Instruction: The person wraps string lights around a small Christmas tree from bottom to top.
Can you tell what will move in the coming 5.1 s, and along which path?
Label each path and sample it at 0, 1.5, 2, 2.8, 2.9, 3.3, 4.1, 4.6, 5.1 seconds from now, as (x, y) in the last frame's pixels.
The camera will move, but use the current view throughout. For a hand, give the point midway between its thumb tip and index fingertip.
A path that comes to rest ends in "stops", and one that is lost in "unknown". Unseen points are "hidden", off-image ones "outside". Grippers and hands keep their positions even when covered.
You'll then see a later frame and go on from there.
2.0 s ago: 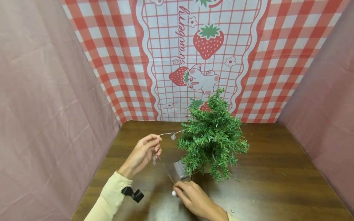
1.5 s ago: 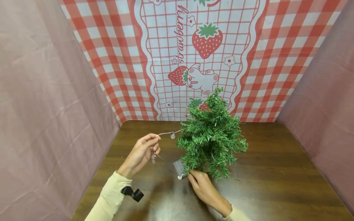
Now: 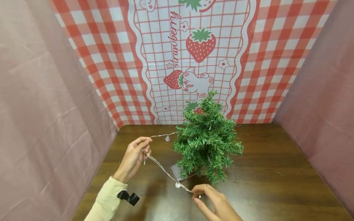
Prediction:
string lights with ball and snowflake bulbs: (163, 169) (170, 157) (176, 153) (195, 163) (198, 164) (208, 159) (223, 156) (234, 156) (240, 154)
left hand: (154, 139) (170, 126) (174, 126) (172, 154) (173, 155) (178, 155) (189, 155) (187, 151) (187, 146)
right hand: (195, 194) (191, 183) (192, 180) (239, 175) (247, 174) (270, 168) (292, 163) (308, 162) (322, 157)

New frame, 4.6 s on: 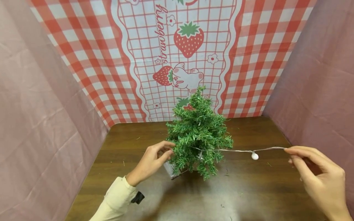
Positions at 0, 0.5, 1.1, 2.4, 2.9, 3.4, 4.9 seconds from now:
string lights with ball and snowflake bulbs: (224, 150) (230, 149) (228, 146) (226, 136) (226, 131) (215, 117) (202, 141)
left hand: (178, 149) (178, 144) (182, 137) (171, 117) (173, 104) (182, 93) (180, 100)
right hand: (294, 153) (307, 147) (288, 141) (244, 93) (232, 82) (215, 79) (182, 96)

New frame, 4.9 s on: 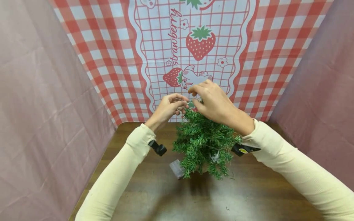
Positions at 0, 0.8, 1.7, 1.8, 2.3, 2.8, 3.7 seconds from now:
string lights with ball and snowflake bulbs: (212, 141) (211, 141) (214, 136) (214, 136) (214, 134) (215, 131) (213, 131)
left hand: (191, 101) (191, 106) (193, 111) (193, 110) (199, 102) (213, 99) (211, 103)
right hand: (194, 96) (195, 109) (221, 97) (222, 96) (221, 94) (216, 93) (214, 94)

